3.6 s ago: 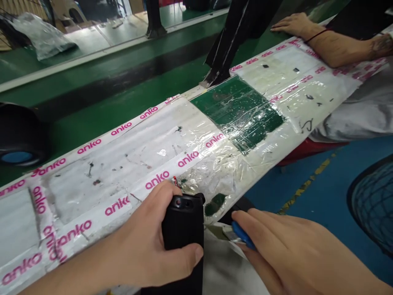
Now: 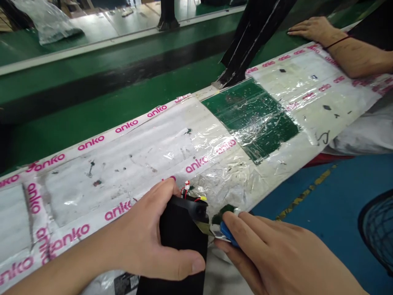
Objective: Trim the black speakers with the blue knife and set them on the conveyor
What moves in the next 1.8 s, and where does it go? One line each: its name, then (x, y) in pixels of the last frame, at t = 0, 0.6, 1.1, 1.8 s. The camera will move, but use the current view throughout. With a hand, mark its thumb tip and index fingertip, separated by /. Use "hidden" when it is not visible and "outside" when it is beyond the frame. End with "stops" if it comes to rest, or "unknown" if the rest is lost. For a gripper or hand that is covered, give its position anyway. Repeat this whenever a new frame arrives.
blue utility knife: (225, 232) (225, 233) (224, 233) (222, 224)
right hand: (223, 238)/(221, 234) (227, 239)/(223, 234) (224, 240)/(219, 227) (228, 221)/(222, 230)

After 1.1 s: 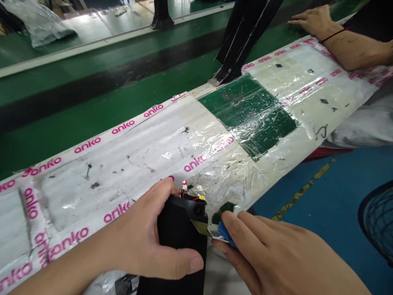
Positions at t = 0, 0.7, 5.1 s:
blue utility knife: (223, 231) (222, 222) hidden
black speaker: (179, 244) (180, 242) outside
right hand: (223, 239)/(218, 225) (227, 219)/(221, 228) unknown

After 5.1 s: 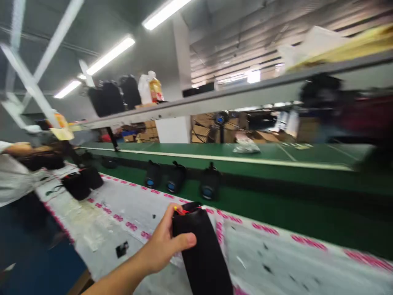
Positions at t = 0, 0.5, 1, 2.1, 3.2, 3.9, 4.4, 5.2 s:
black speaker: (203, 252) hidden hidden outside outside hidden outside outside

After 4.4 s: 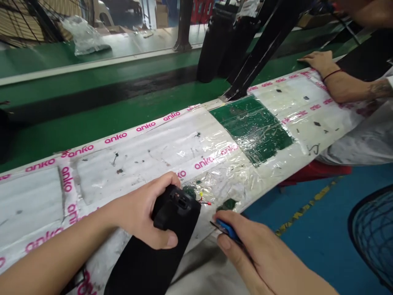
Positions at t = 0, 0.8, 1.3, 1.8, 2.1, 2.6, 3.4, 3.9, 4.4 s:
blue utility knife: (227, 230) (212, 227) (210, 230) (211, 232) (210, 232) (209, 229) (206, 228) (203, 231) (202, 229)
black speaker: (157, 248) (162, 246) (165, 243) (165, 243) (166, 243) (174, 243) (172, 247) (173, 244) (174, 243)
left hand: (175, 243)/(177, 198) (177, 244)/(179, 200) (177, 244)/(179, 200) (178, 245)/(180, 201) (180, 245)/(181, 200) (185, 239)/(183, 202) (183, 241)/(181, 200) stops
right hand: (222, 234)/(210, 216) (221, 230)/(207, 213) (213, 233)/(206, 212) (216, 235)/(208, 214) (219, 232)/(208, 214) (223, 240)/(210, 231) (219, 237)/(209, 226) (220, 246)/(208, 230) (224, 249)/(208, 232)

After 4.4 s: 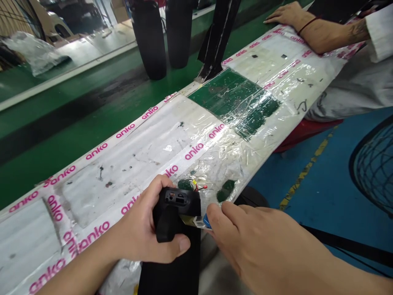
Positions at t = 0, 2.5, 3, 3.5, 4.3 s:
blue utility knife: (204, 221) hidden (211, 210) (211, 213) (213, 216)
black speaker: (173, 246) (166, 241) (169, 232) stops

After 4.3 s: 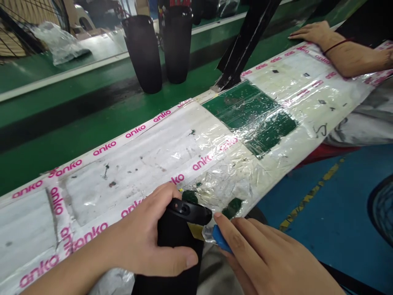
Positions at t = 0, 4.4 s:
black speaker: (174, 250) (106, 65)
left hand: (195, 258)/(183, 215) (99, 45)/(88, 37)

